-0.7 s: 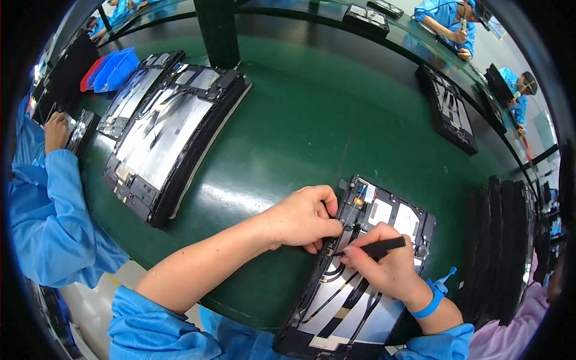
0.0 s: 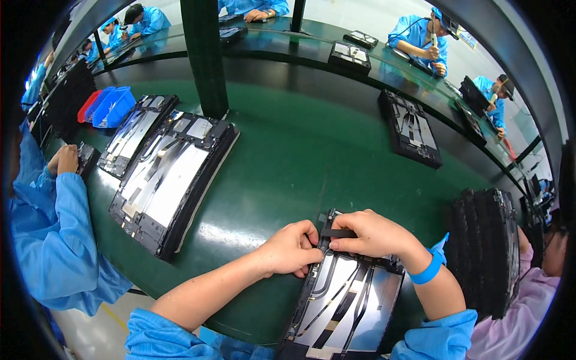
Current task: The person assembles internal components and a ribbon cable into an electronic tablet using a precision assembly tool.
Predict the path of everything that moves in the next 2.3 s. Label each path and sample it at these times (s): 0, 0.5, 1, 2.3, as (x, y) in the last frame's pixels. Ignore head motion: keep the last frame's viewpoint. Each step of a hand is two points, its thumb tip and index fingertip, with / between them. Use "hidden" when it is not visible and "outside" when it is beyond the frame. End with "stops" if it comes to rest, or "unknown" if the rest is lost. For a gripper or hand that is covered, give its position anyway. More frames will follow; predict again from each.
open tablet chassis with ribbon cables: (349, 292) (349, 292) (349, 292) (380, 101)
black precision tweezers: (343, 234) (338, 230) (334, 232) (422, 137)
left hand: (322, 255)/(314, 246) (318, 272)/(322, 251) (314, 277)/(322, 257) (355, 111)/(344, 106)
right hand: (332, 246)/(335, 236) (328, 243)/(343, 238) (328, 246)/(339, 239) (411, 131)/(406, 134)

